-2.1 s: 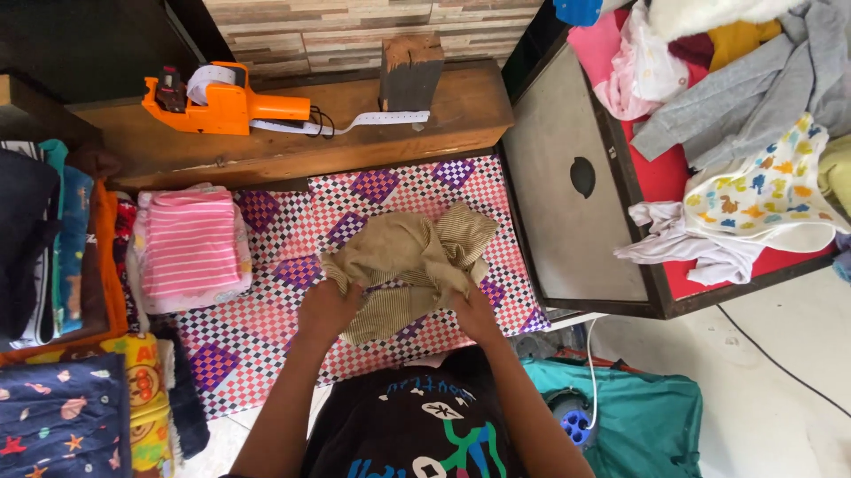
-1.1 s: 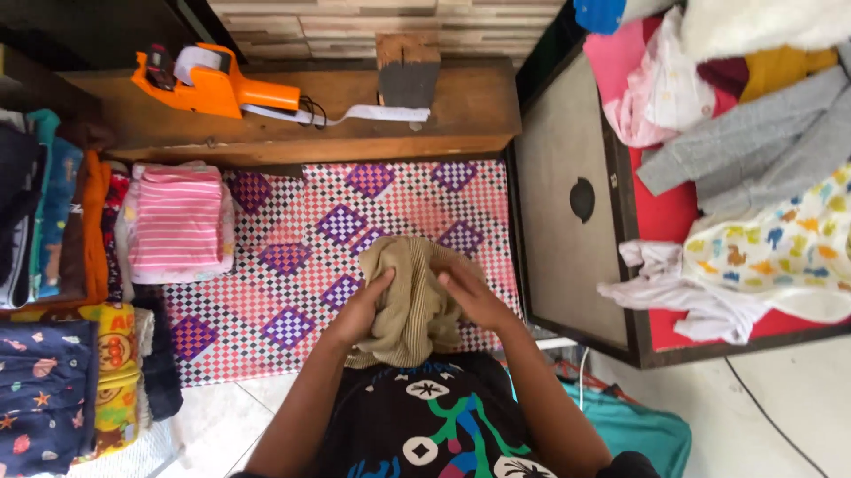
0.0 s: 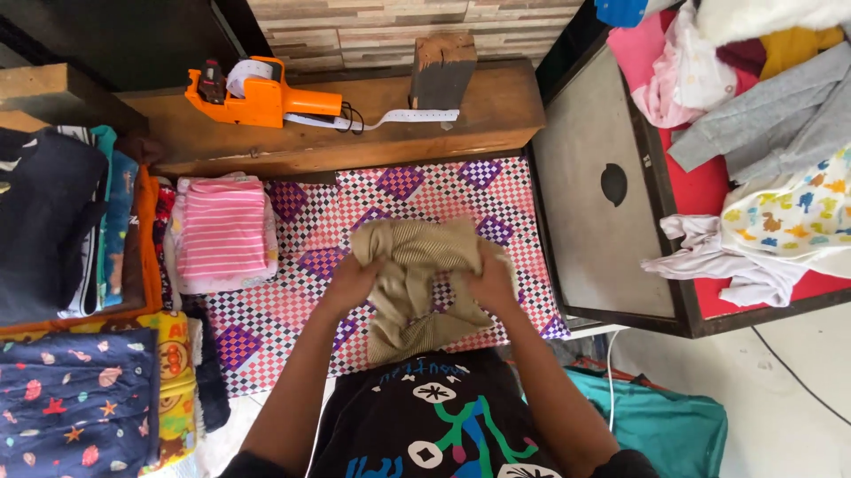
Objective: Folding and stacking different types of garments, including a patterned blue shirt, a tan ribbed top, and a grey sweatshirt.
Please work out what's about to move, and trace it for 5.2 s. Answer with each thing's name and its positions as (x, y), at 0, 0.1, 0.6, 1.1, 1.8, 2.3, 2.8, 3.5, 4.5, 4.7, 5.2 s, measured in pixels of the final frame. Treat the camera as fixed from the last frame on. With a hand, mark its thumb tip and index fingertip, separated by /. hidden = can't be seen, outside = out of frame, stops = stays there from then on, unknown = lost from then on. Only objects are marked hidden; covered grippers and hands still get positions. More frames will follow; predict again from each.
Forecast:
tan ribbed top: (418, 272) (426, 225) (420, 237) (421, 239) (413, 260) (406, 266) (399, 269) (414, 269) (414, 245) (413, 245) (415, 256)
left hand: (391, 261)/(385, 255) (393, 235)/(386, 209) (386, 292)/(378, 277) (362, 309)/(366, 298) (407, 363)/(410, 359) (389, 321)/(356, 273) (385, 325)/(369, 272) (372, 257)/(362, 253) (370, 219)/(351, 182) (397, 293)/(389, 257) (368, 302)/(342, 278)
right hand: (457, 271)/(469, 241) (482, 242)/(498, 208) (491, 292)/(489, 268) (490, 295)/(487, 284) (436, 284)/(436, 272) (427, 303)/(421, 292) (461, 282)/(463, 245) (506, 225)/(503, 209) (461, 220)/(463, 191) (421, 305)/(424, 274) (467, 296)/(480, 265)

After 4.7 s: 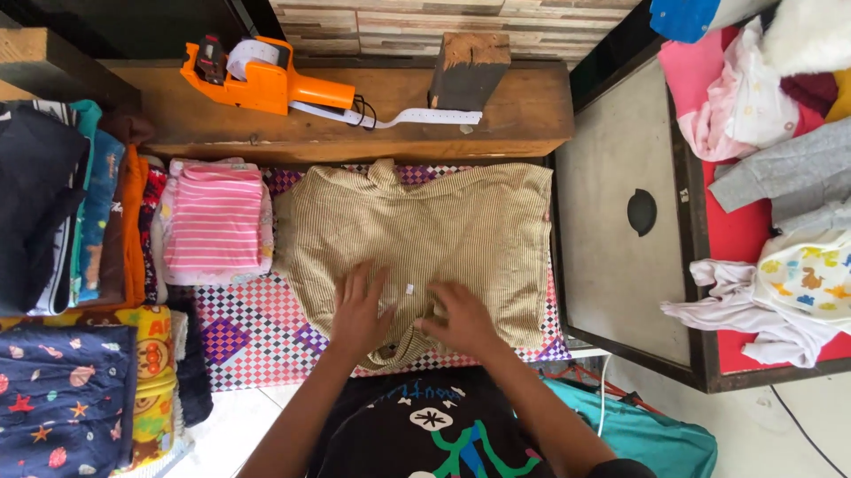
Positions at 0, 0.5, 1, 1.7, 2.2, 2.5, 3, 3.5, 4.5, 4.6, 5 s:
tan ribbed top: (415, 255) (416, 266) (427, 271) (425, 265) (424, 263) (421, 293) (411, 296) (414, 298) (417, 288) stops
left hand: (393, 304)/(388, 266) (361, 310)/(336, 283) (389, 371)/(338, 303) (415, 312)/(419, 286) (412, 326)/(393, 273) (400, 344)/(378, 302) (370, 244)/(375, 230) (385, 232)/(379, 234) (392, 249)/(356, 209) (397, 243)/(362, 212) (389, 229)/(386, 206)
right hand: (417, 322)/(424, 286) (467, 314)/(484, 282) (496, 318)/(516, 285) (439, 374)/(438, 371) (467, 282)/(485, 246) (476, 312)/(491, 277) (392, 211)/(399, 199) (412, 218)/(420, 212) (393, 226)/(387, 216) (399, 210)/(389, 203) (432, 192)/(429, 183)

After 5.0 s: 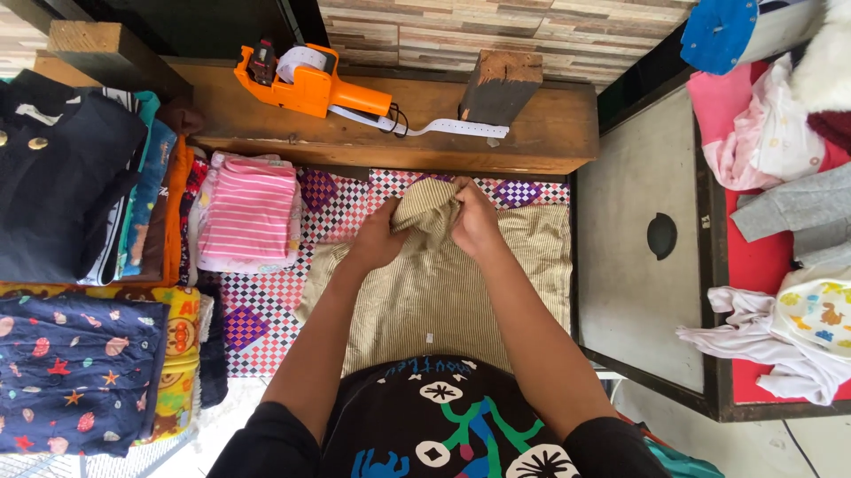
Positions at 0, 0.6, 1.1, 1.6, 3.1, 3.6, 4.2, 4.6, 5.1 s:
tan ribbed top: (433, 287) (440, 280) (441, 274) (444, 271) (441, 263) (441, 252) (435, 252) (433, 259) (440, 261)
left hand: (410, 232)/(409, 209) (380, 201)/(365, 193) (399, 264)/(382, 225) (395, 218)/(387, 191) (363, 321)/(366, 308) (355, 281)/(356, 267) (357, 331)/(325, 306) (378, 306)/(380, 299) (383, 267)/(356, 262)
right hand: (455, 199)/(453, 190) (444, 170)/(448, 155) (491, 246)/(506, 216) (501, 219)/(521, 193) (516, 329)/(508, 317) (554, 296)/(554, 281) (414, 339)/(418, 323) (403, 294)/(407, 282) (476, 319)/(480, 305)

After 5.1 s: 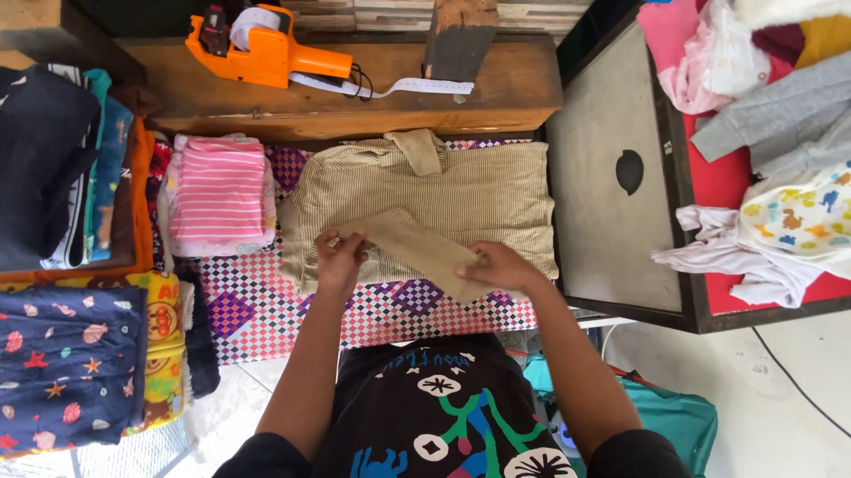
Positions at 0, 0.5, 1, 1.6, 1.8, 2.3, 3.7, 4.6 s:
tan ribbed top: (419, 219) (419, 215) (422, 215) (423, 216) (422, 214) (425, 207) (426, 239) (420, 238)
left hand: (363, 232)/(336, 231) (350, 251)/(336, 238) (340, 253)/(323, 240) (333, 255)/(326, 239) (327, 260)/(322, 241) (417, 249)/(413, 215) (339, 237)/(338, 223) (360, 240)/(357, 220)
right hand: (461, 271)/(464, 259) (496, 256)/(505, 229) (536, 236)/(536, 217) (539, 247)/(546, 230) (540, 253)/(548, 226) (448, 248)/(452, 215) (530, 231)/(537, 218) (463, 268)/(446, 271)

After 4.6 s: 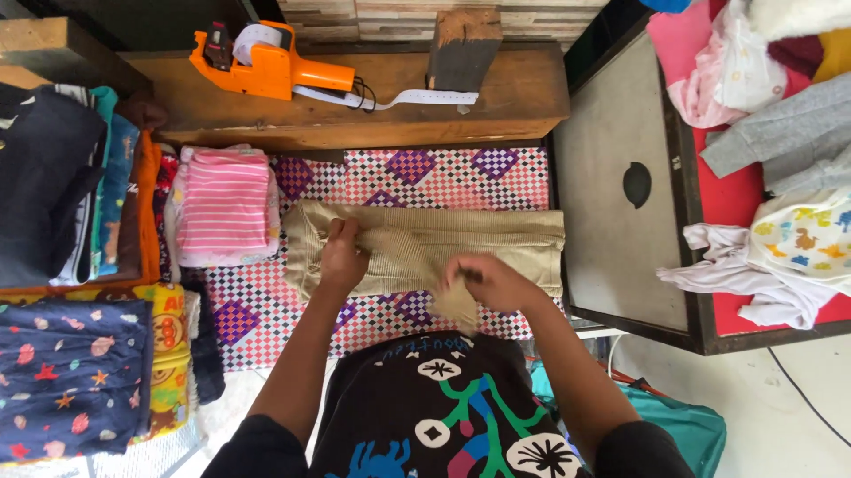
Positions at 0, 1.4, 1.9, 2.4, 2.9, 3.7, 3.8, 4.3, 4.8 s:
left hand: (363, 251)/(360, 232) (331, 238)/(323, 239) (333, 218)/(332, 219) (350, 224)/(338, 223) (407, 246)/(397, 222) (403, 237)/(403, 224) (388, 226)/(389, 209) (392, 256)/(395, 241) (414, 272)/(423, 259)
right hand: (464, 286)/(447, 289) (545, 237)/(567, 223) (548, 225)/(552, 206) (536, 240)/(553, 206) (546, 240)/(537, 232) (545, 246)/(548, 235) (526, 230)/(522, 210) (470, 268)/(488, 267) (510, 283)/(487, 267)

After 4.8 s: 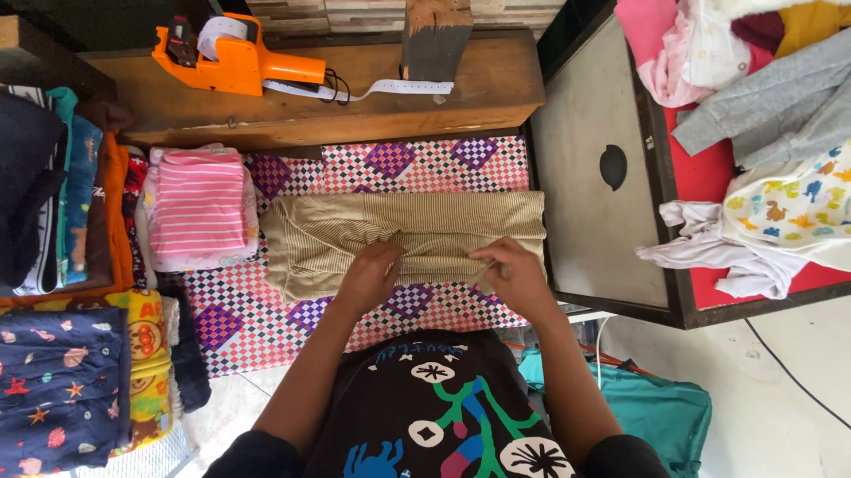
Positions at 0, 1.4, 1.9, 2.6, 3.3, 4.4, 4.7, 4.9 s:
tan ribbed top: (406, 240) (410, 241) (406, 240) (358, 240) (423, 242) (407, 243) (414, 251) (397, 249)
left hand: (399, 265)/(407, 252) (374, 219)/(371, 209) (441, 262)/(442, 240) (350, 235)/(329, 216) (405, 235)/(394, 219) (414, 271)/(402, 229) (408, 259)/(387, 243) (352, 200)/(379, 203)
right hand: (494, 270)/(471, 255) (526, 223)/(543, 198) (518, 228)/(538, 229) (422, 234)/(436, 210) (487, 238)/(493, 206) (422, 219)/(439, 188) (435, 245)/(454, 229) (424, 286)/(417, 270)

